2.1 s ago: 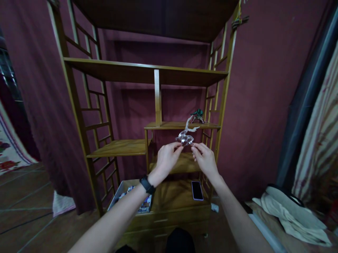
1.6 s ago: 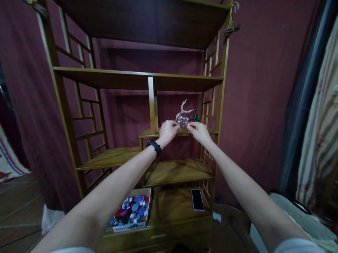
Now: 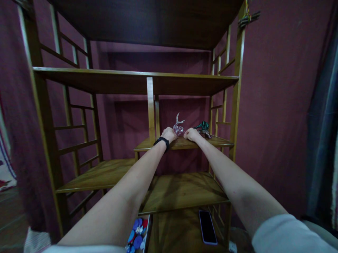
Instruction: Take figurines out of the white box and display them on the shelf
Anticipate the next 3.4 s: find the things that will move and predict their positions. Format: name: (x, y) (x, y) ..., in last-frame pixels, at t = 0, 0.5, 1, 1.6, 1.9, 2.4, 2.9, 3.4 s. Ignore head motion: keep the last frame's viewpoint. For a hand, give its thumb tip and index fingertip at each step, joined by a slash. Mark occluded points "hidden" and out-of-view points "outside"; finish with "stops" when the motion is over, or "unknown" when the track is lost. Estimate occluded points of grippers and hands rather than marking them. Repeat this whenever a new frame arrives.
right hand: (185, 137)/(184, 138) (184, 138)/(184, 137) (184, 138)/(184, 137) (183, 138)/(183, 138) (184, 139)/(184, 138) (188, 135)/(185, 134) outside outside

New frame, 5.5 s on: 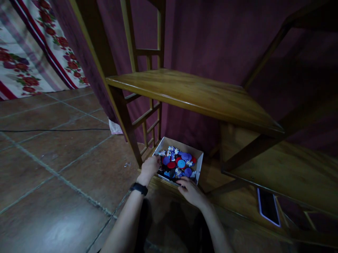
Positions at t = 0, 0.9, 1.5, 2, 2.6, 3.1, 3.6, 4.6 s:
small blue and white character figurine: hidden (157, 163) (157, 163) (157, 163) hidden hidden (166, 153) (178, 161)
right hand: (181, 186)/(176, 182) (187, 182)/(182, 175) (188, 183)/(179, 180) (189, 184)/(181, 177) (189, 182)/(181, 178) (188, 185)/(177, 177) (181, 177)/(178, 177) (187, 166)/(184, 162)

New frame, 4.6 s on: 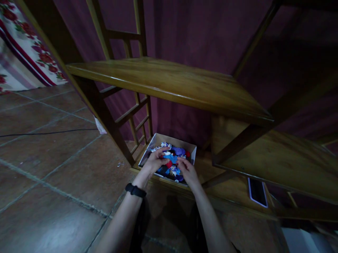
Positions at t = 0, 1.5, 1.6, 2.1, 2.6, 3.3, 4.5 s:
small blue and white character figurine: (171, 157) (194, 161) (194, 161) (193, 160) (187, 163) (187, 161) (190, 160)
left hand: (171, 161)/(170, 150) (176, 163)/(179, 155) (175, 163)/(178, 155) (183, 168)/(186, 155) (184, 169)/(186, 153) (185, 169)/(183, 158) (187, 166)/(185, 162)
right hand: (180, 162)/(177, 158) (195, 161)/(195, 160) (195, 161)/(195, 160) (195, 161)/(194, 158) (191, 162)/(191, 159) (187, 163)/(187, 160) (188, 162)/(188, 159)

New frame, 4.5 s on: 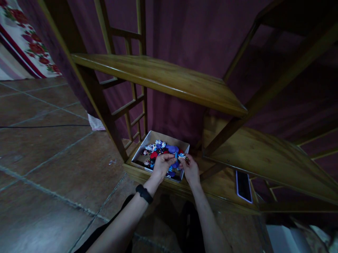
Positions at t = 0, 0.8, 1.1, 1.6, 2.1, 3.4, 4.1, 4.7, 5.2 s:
small blue and white character figurine: (182, 156) (179, 159) (179, 160) (177, 158) (176, 159) (175, 160) (176, 158) (176, 159) (175, 155)
round light blue figurine base: (176, 156) (175, 160) (176, 161) (174, 164) (174, 165) (174, 165) (176, 163) (175, 165) (174, 161)
left hand: (179, 161)/(177, 158) (177, 161)/(174, 159) (177, 161)/(173, 159) (173, 159)/(172, 157) (173, 161)/(172, 159) (173, 159)/(173, 160) (174, 161)/(175, 159) (174, 162)/(174, 159) (172, 158)/(172, 156)

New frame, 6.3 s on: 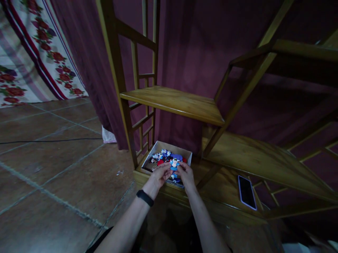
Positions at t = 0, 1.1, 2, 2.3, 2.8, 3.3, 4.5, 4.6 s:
small blue and white character figurine: (174, 164) (176, 162) (182, 161) (181, 161) (178, 163) (177, 162) (182, 212) (182, 214)
round light blue figurine base: (174, 169) (175, 167) (178, 158) (177, 163) (177, 168) (177, 167) (181, 220) (182, 224)
left hand: (171, 165)/(170, 164) (173, 165)/(171, 163) (178, 161)/(176, 157) (176, 161)/(175, 159) (176, 164)/(174, 162) (174, 165)/(173, 163) (179, 215)/(179, 212) (180, 218)/(181, 215)
right hand: (177, 165)/(177, 163) (179, 165)/(180, 163) (179, 164)/(181, 159) (179, 163)/(180, 160) (178, 164)/(179, 164) (180, 163)/(179, 163) (188, 219)/(184, 211) (188, 223)/(184, 214)

